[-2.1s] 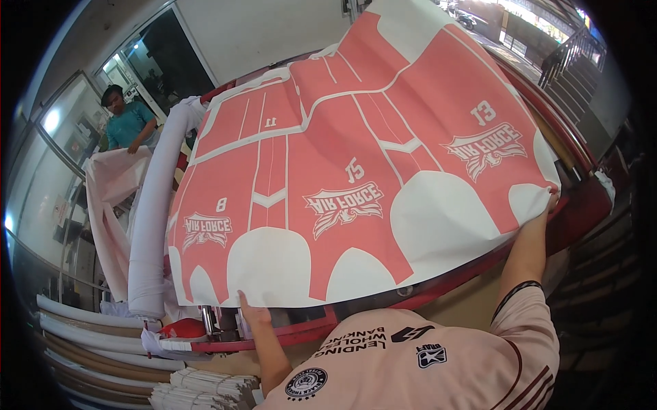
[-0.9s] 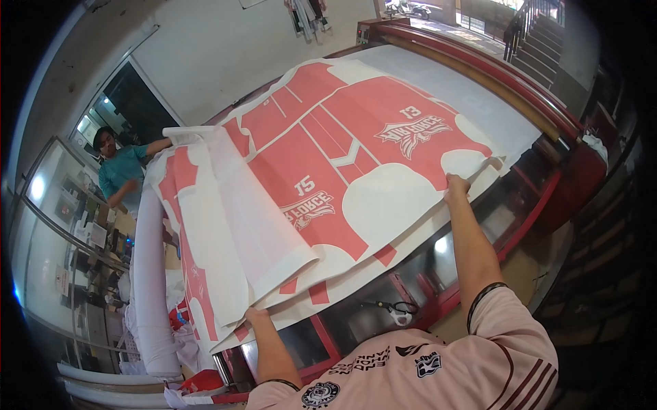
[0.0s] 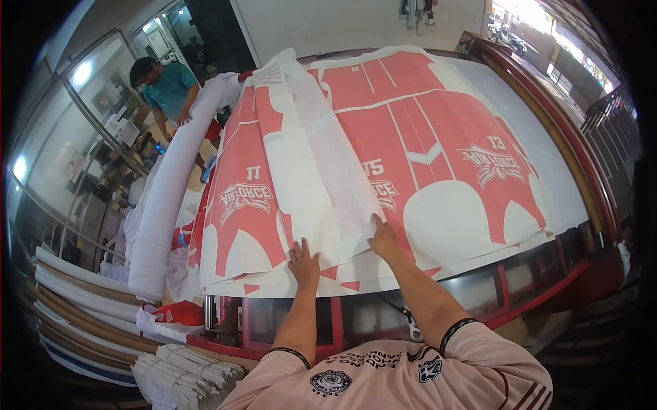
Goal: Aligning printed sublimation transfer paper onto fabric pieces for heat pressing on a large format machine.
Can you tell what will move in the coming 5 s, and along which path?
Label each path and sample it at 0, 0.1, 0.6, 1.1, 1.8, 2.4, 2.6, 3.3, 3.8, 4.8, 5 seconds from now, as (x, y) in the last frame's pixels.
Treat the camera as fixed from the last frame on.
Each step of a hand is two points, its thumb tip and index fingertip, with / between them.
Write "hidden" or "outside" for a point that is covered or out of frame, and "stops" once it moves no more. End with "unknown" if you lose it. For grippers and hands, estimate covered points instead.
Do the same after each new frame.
red transfer sheet with Air Force 11 jersey and shorts: (298, 169) (288, 173) (286, 184) (293, 164) (335, 175) (348, 174) (338, 172) (380, 176) (386, 172) (343, 169) (346, 169)
left hand: (320, 256)/(301, 241) (302, 256)/(290, 247) (303, 260)/(287, 251) (297, 209)/(306, 192) (334, 299)/(318, 275) (439, 282)/(435, 247) (391, 271)/(399, 247) (247, 312)/(249, 299) (245, 316)/(239, 300) (243, 285)/(238, 279) (241, 286)/(232, 278)
right hand: (370, 241)/(375, 216) (362, 246)/(364, 222) (337, 283)/(334, 260) (363, 196)/(360, 183) (540, 167)/(543, 161) (491, 40)/(493, 36) (516, 54)/(514, 47) (560, 227)/(557, 222) (560, 242)/(553, 245) (520, 243)/(527, 246) (520, 245)/(531, 250)

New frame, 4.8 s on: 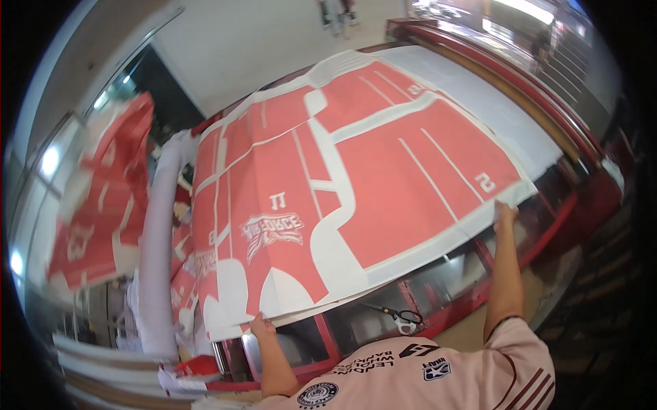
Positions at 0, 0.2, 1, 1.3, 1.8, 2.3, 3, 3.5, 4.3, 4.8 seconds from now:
red transfer sheet with Air Force 11 jersey and shorts: (328, 179) (331, 179) (313, 170) stops
red transfer sheet with 9, 10, 13 jersey backs: (103, 195) (103, 195) (103, 195) (103, 195) (103, 195) (103, 195) (158, 174) (138, 168) (265, 140) (295, 146)
left hand: (261, 312)/(256, 308) (260, 313)/(249, 308) (236, 292)/(212, 298) (232, 280)/(211, 283) (226, 292)/(209, 293) (200, 280)/(215, 285) (210, 228)/(216, 228) (185, 234)/(188, 229) (268, 193)/(291, 189) (263, 261)/(279, 263)
right hand: (501, 196)/(510, 198) (503, 199)/(515, 201) (448, 230)/(456, 213) (428, 254)/(432, 237) (428, 256)/(432, 237) (429, 256)/(433, 236) (435, 262)/(436, 240) (373, 250)/(382, 221) (416, 221)/(412, 223) (458, 193)/(452, 188)

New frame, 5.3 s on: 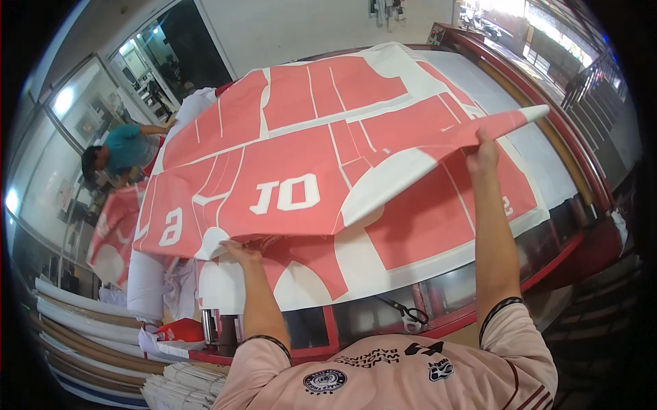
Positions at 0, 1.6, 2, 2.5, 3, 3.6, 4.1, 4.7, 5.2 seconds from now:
red transfer sheet with 9, 10, 13 jersey backs: (303, 154) (315, 150) (330, 140) (355, 93) (301, 84) (383, 84) (299, 120) (338, 161) (442, 143)
left hand: (219, 243)/(231, 235) (206, 274)/(214, 272) (213, 292)/(218, 286) (174, 342)/(178, 339) (170, 284)/(168, 271) (124, 349)/(126, 359) (174, 383)/(175, 392) (158, 385)/(158, 396) (197, 363)/(193, 367)
right hand: (478, 127)/(475, 122) (501, 156)/(510, 157) (531, 245)/(533, 240) (547, 194)/(548, 189) (586, 250)/(584, 243) (590, 266)/(586, 261) (612, 232)/(611, 222) (583, 250)/(574, 242) (606, 169)/(603, 169)

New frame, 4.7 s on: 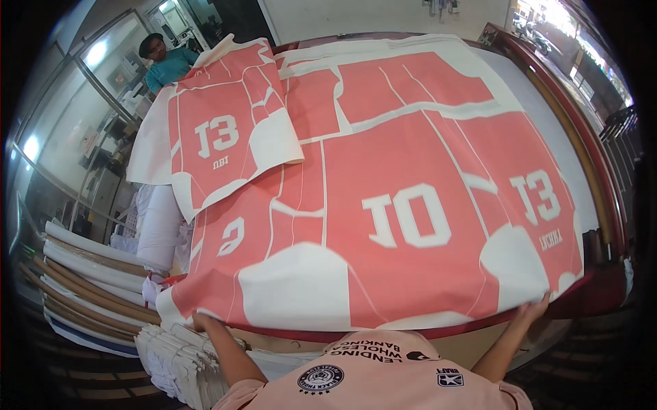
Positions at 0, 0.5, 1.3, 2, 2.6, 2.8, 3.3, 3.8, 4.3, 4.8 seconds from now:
red transfer sheet with 9, 10, 13 jersey backs: (370, 179) (408, 185) (354, 176) (333, 159) (243, 180) stops
red transfer sheet with 13 and Air Force jerseys: (216, 128) (216, 128) (216, 128) (216, 128) (216, 128) (232, 31) (259, 167) (287, 176) (365, 137) (386, 150)
left hand: (192, 315)/(187, 325) (232, 298)/(226, 302) (186, 260)/(183, 260) (164, 208)/(164, 205) (145, 88)/(84, 102) (162, 113)/(141, 103) (225, 235)/(230, 217) (244, 253)/(251, 235) (245, 256)/(256, 241) (246, 259)/(256, 248)
right hand: (551, 289)/(547, 279) (597, 228)/(596, 227) (509, 275)/(511, 273) (502, 271)/(515, 273) (428, 147)/(463, 126) (457, 126)/(522, 105) (282, 215)/(320, 180) (383, 84)/(385, 64) (588, 116)/(596, 107) (602, 205)/(610, 200)

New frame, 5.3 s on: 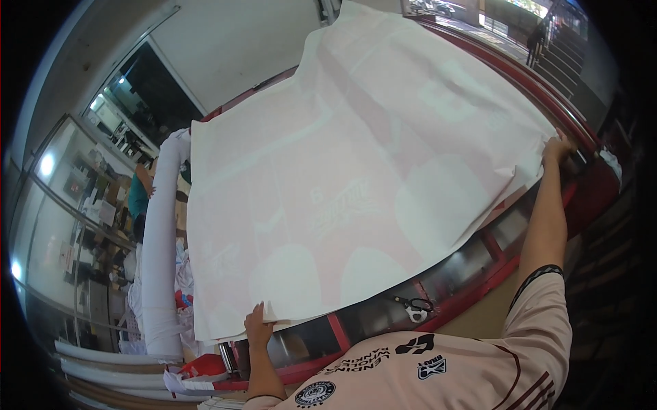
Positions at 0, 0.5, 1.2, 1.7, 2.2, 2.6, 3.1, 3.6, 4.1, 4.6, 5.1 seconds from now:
red transfer sheet with 13 and Air Force jerseys: (349, 174) (369, 177) (360, 172) (332, 193) (299, 208) (294, 207) (298, 209) (307, 200) stops
white-backed transfer sheet with red shorts panels: hidden hidden hidden hidden hidden (166, 298) (166, 298) (166, 298) (166, 298) (179, 226) (183, 253)
left hand: (266, 319)/(263, 305) (267, 329)/(268, 324) (281, 321)/(280, 317) (263, 327)/(252, 336) (247, 323)/(246, 326) (242, 323)/(243, 324) (251, 329)/(247, 327) (248, 332)/(246, 333) (170, 309)/(152, 327) (176, 277)/(154, 256) (212, 285)/(209, 273)
right hand: (554, 138)/(560, 128) (521, 171)/(522, 175) (494, 188)/(503, 189) (478, 217)/(476, 220) (470, 212)/(467, 213) (460, 216)/(458, 218) (457, 227)/(453, 227) (456, 227)/(454, 228) (458, 228)/(454, 228) (506, 245)/(503, 249) (388, 207)/(388, 201)

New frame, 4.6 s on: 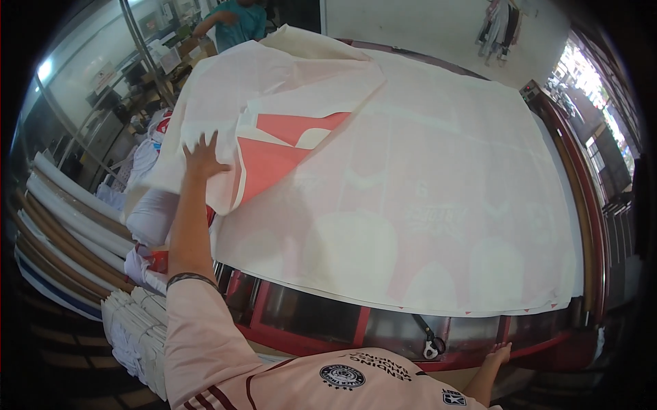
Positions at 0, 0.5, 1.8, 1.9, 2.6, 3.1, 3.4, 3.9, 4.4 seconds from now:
white-backed transfer sheet with red shorts panels: (262, 118) (248, 148) (334, 210) (327, 186) (314, 221) (440, 232) (429, 198) (445, 219) (456, 225)
left hand: (225, 169)/(214, 131) (263, 203)/(268, 189) (237, 282)/(237, 262) (219, 259)/(220, 236) (308, 335)/(319, 326) (324, 316)/(341, 304) (330, 309)/(349, 295) (337, 306)/(353, 293) (335, 297)/(332, 274)
right hand: (511, 340)/(505, 341) (483, 253)/(484, 248) (514, 237)/(512, 219) (496, 221)/(507, 205) (552, 111)/(528, 110) (608, 204)/(608, 195) (529, 297)/(531, 294) (537, 287)/(542, 284) (522, 305)/(528, 308)

